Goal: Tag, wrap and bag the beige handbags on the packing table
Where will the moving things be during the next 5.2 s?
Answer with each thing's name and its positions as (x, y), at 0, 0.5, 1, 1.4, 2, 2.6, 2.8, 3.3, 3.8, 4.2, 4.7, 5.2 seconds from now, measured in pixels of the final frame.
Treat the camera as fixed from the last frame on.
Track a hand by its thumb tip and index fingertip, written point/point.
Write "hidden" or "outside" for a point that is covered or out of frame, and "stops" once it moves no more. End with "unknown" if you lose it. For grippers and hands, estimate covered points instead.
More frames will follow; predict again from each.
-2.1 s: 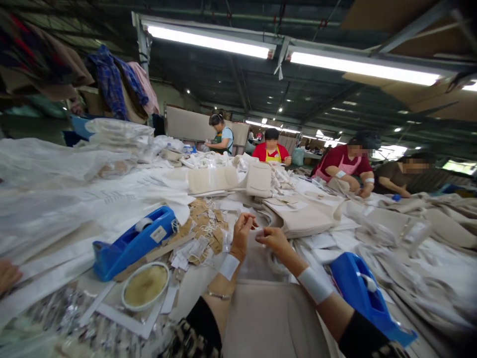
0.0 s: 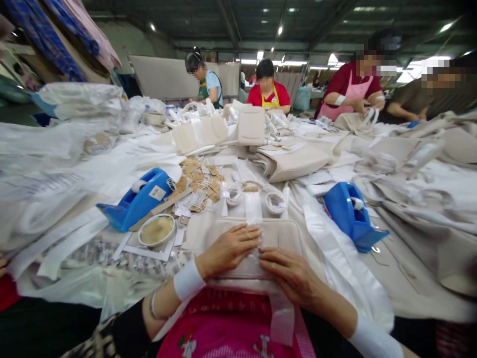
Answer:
translucent plastic strip: (255, 244) (261, 270) (252, 297) (252, 261) (250, 235) (256, 237) (255, 237) (258, 238) (258, 236) (257, 237) (256, 243) (255, 242)
piece of clear tape: hidden hidden hidden hidden hidden hidden hidden hidden (384, 233) (374, 244) (250, 218) (256, 221)
left hand: (252, 253)/(265, 248) (252, 257)/(265, 245) (255, 267)/(264, 249) (253, 265)/(262, 249) (247, 250)/(252, 232) (252, 258)/(261, 236) (251, 252)/(263, 234) (253, 253)/(264, 235) (252, 253)/(263, 235) (252, 253)/(264, 236) (251, 258)/(260, 235) (252, 259)/(261, 236)
right hand: (276, 278)/(259, 269) (290, 327)/(273, 315) outside (266, 286)/(248, 284) (255, 215)/(255, 222) (279, 198)/(274, 196) (369, 194)/(365, 191) (370, 212)/(371, 210) (392, 241)/(390, 244) (374, 248)/(374, 255) (255, 214)/(256, 219) (253, 212)/(250, 208)

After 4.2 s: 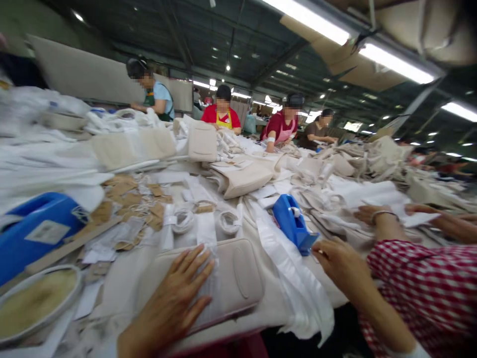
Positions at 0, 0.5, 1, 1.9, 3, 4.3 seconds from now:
beige handbag: (203, 285) (203, 285) (203, 285) (203, 285) (201, 307) (225, 293)
translucent plastic strip: (209, 271) (207, 279) (207, 278) (201, 273) (196, 296) (238, 282)
piece of clear tape: (310, 250) (201, 247) (209, 249) hidden hidden hidden
left hand: (203, 294)/(217, 267) (202, 302)/(212, 267) (203, 303)/(214, 268) (178, 282)/(193, 261) (180, 268)/(191, 249) (243, 259)/(243, 262)
right hand: (310, 254)/(311, 260) (206, 241)/(208, 248) (205, 239)/(201, 234) (232, 223)/(238, 210) (248, 290)/(249, 266) (246, 303)/(244, 281)

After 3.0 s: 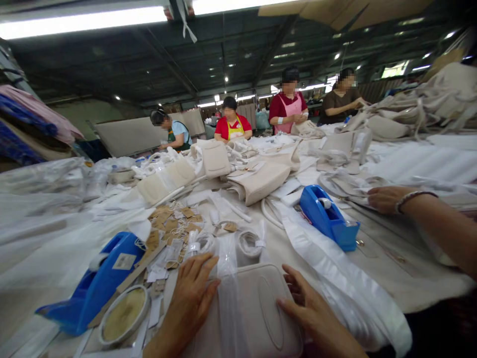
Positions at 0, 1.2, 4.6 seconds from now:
beige handbag: (238, 313) (263, 295) (260, 288)
translucent plastic strip: (231, 303) (271, 288) hidden
left hand: (213, 279)/(219, 261) (271, 264)/(272, 267) (265, 258)/(272, 261)
right hand: (280, 295)/(282, 269) (285, 309)/(281, 285) (311, 279)/(305, 262)

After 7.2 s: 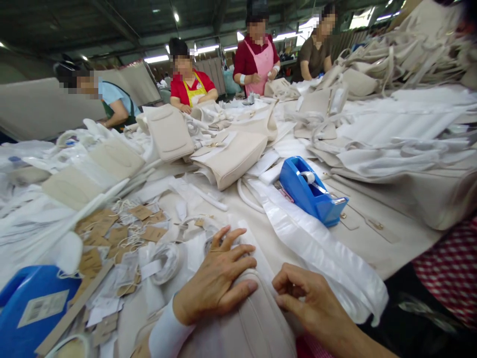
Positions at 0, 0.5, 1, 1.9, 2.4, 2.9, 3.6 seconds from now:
beige handbag: (238, 323) (249, 260) (235, 285) (228, 340) outside outside outside
left hand: (257, 283)/(259, 271) (255, 261)/(253, 260) (254, 280)/(251, 261) (261, 276)/(253, 266) unknown

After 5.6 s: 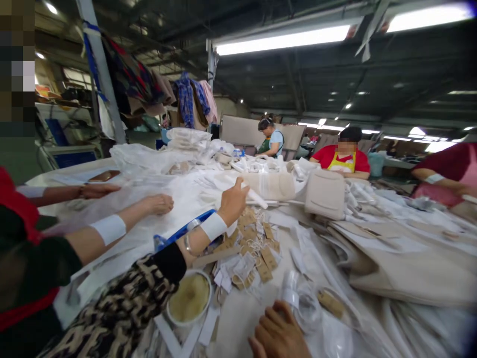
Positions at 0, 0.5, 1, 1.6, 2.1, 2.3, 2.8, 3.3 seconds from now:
white foam pad: (244, 192) (209, 327) outside outside outside outside hidden hidden
left hand: (242, 195)/(249, 194) (213, 324)/(227, 311) outside/(270, 351) outside outside outside outside/(252, 328) outside/(267, 320)

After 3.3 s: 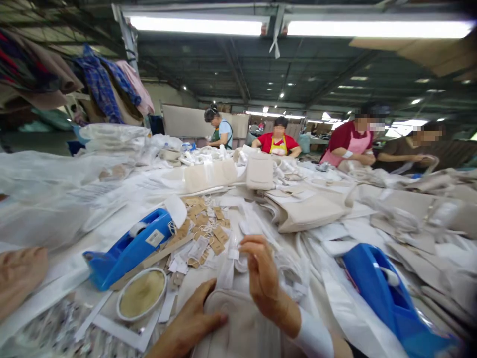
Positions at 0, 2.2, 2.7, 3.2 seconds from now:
beige handbag: (250, 326) (214, 155) stops
left hand: (224, 315)/(219, 281) (196, 140)/(192, 138) unknown
right hand: (257, 257)/(248, 252) (230, 134)/(231, 138) (230, 146)/(234, 144) (223, 215)/(217, 210)

